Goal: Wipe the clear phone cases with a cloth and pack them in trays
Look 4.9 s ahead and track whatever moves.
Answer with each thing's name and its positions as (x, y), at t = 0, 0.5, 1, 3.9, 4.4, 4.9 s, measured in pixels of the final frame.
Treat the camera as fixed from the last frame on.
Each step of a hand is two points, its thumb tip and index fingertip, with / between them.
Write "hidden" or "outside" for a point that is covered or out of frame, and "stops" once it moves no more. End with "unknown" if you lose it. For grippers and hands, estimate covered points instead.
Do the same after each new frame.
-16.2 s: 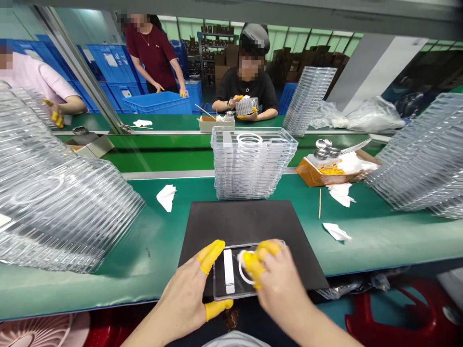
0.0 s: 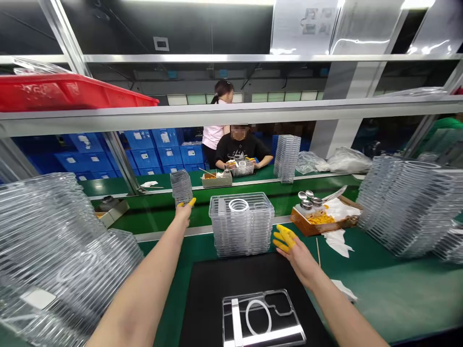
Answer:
stack of clear phone cases: (242, 226) (243, 223) (245, 211) stops
stack of clear phone cases: (182, 187) (182, 191) (182, 191) (168, 185) (212, 318) (225, 323)
left hand: (193, 202)/(189, 203) (218, 226)/(220, 227) (226, 215)/(227, 216) (181, 185)/(172, 179) outside/(159, 329) unknown
right hand: (284, 233)/(279, 230) (269, 216)/(262, 224) (267, 209)/(264, 212) unknown

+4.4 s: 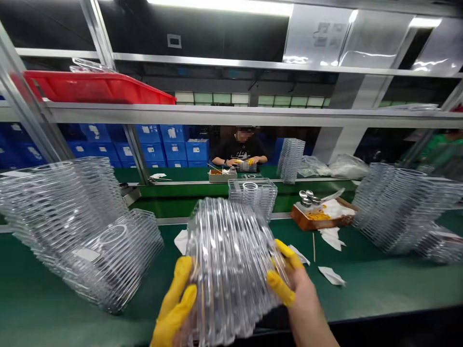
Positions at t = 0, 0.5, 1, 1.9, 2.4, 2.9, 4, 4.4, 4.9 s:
clear phone case with white ring: (254, 242) (254, 242) (254, 242) (250, 180) stops
stack of clear phone cases: (231, 270) (237, 281) (242, 290) (241, 286) (246, 286) (244, 275) (249, 272) stops

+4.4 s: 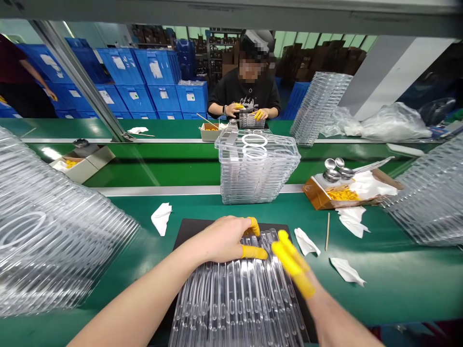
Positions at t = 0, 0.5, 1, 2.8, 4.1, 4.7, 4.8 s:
stack of clear phone cases: (237, 292) (239, 297) (232, 297) (264, 277) (245, 281) (254, 247) (253, 249)
left hand: (268, 258)/(258, 239) (272, 259)/(265, 234) (181, 195)/(189, 201) (212, 329)/(212, 282) (202, 290)/(206, 260) (208, 294)/(199, 252) (206, 291)/(195, 247)
right hand: outside/(273, 246) outside/(283, 267) (223, 245)/(224, 223) (341, 309)/(319, 279) (278, 274)/(280, 243) (287, 284)/(289, 262) (298, 277)/(290, 255)

